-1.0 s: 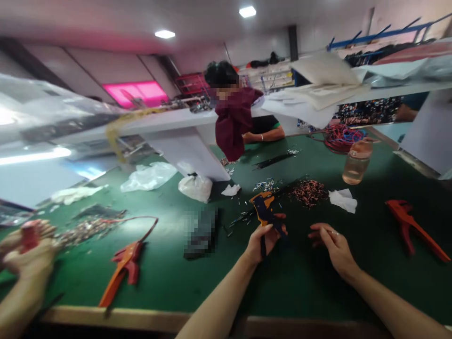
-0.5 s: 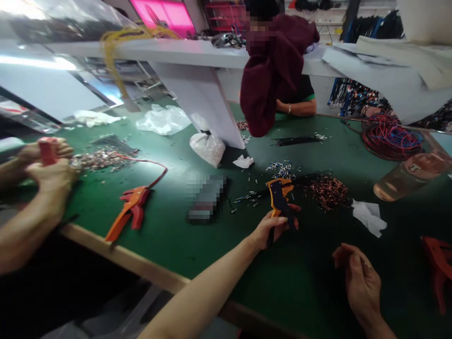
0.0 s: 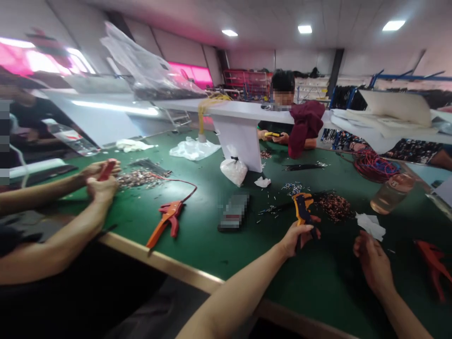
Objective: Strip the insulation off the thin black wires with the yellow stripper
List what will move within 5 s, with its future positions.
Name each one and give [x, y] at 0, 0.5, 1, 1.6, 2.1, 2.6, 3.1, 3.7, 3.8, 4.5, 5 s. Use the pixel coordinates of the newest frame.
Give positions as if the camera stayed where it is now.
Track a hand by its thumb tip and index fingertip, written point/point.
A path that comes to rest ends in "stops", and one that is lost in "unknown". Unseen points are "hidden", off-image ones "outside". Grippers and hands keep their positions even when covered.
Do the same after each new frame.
yellow and navy wire stripper: [303, 212] [311, 217] [313, 222] [311, 221] [318, 232] [322, 235] [322, 237] [321, 239] [322, 239] [311, 219] [311, 221]
thin black wire: hidden [345, 242] [338, 239] [346, 236] [353, 233] [354, 233] [354, 234] [354, 233] [353, 234] [354, 234] [345, 238]
left hand: [312, 228]/[317, 220] [320, 241]/[326, 230] [320, 245]/[327, 234] [318, 243]/[324, 232] [319, 257]/[328, 247] [327, 263]/[333, 252] [327, 264]/[333, 254] [330, 263]/[331, 260] [331, 264]/[331, 261] [319, 240]/[323, 237] [319, 245]/[326, 230]
right hand: [366, 238]/[359, 233] [336, 237]/[328, 238] [333, 241]/[326, 233] [343, 234]/[337, 243] [357, 229]/[351, 232] [356, 228]/[349, 231] [355, 229]/[348, 232] [354, 229]/[347, 233] [354, 230]/[347, 234] [354, 228]/[349, 232] [340, 233]/[334, 240]

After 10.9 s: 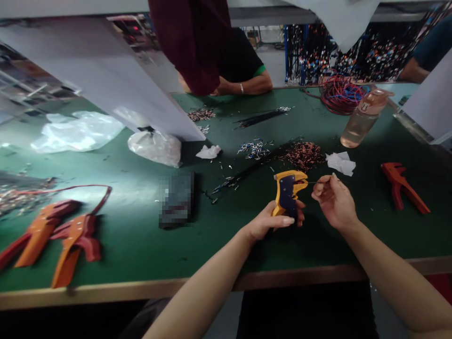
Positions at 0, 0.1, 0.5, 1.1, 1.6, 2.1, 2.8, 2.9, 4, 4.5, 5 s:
yellow and navy wire stripper: [287, 194] [289, 196] [287, 195] [287, 197] [273, 186] [271, 184] [282, 187] stops
thin black wire: [328, 180] [328, 179] [323, 180] [323, 180] [324, 179] [321, 188] [350, 224] [347, 226] [347, 222] [337, 224] [328, 227]
left hand: [292, 224]/[304, 207] [293, 224]/[304, 209] [294, 222]/[303, 210] [298, 221]/[298, 217] [287, 210]/[292, 205] [284, 210]/[295, 190] [293, 211]/[298, 196] [293, 211]/[298, 197] [293, 213]/[297, 200] [294, 217]/[300, 200] [298, 213]/[296, 209]
right hand: [332, 174]/[321, 181] [331, 175]/[321, 181] [325, 176]/[314, 182] [323, 175]/[315, 182] [324, 175]/[314, 180] [309, 184]/[303, 188] [306, 195]/[300, 197] [303, 198]/[297, 201] [311, 194]/[305, 198] [307, 197]/[302, 200] [301, 200]/[299, 203]

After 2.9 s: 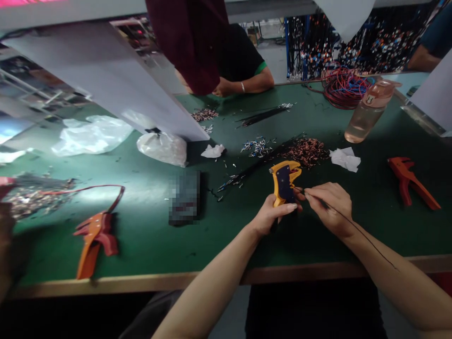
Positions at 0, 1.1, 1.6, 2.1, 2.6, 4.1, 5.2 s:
yellow and navy wire stripper: [284, 184] [283, 185] [285, 186] [285, 186] [283, 186] [290, 183] [284, 171]
thin black wire: [352, 222] [352, 218] [341, 220] [332, 223] [335, 221] [322, 219] hidden
left hand: [297, 207]/[301, 194] [297, 210]/[301, 197] [297, 213]/[303, 197] [301, 209]/[300, 205] [302, 203]/[292, 211] [304, 203]/[301, 200] [293, 189]/[304, 180]
right hand: [306, 195]/[300, 198] [314, 190]/[309, 194] [310, 193]/[306, 196] [304, 197]/[302, 199] [306, 196]/[301, 199] [304, 204]/[298, 208] unknown

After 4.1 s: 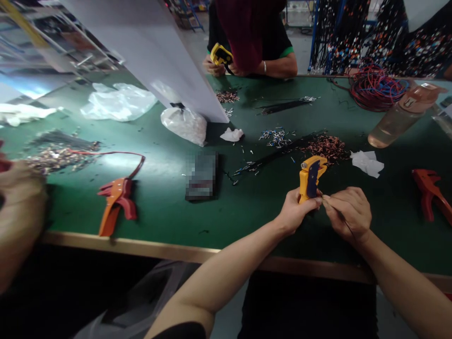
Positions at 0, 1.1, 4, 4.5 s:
yellow and navy wire stripper: [311, 179] [303, 166] [289, 168] [290, 169]
left hand: [324, 201]/[320, 197] [311, 186]/[322, 178] [301, 186]/[306, 178] [302, 185]/[306, 177]

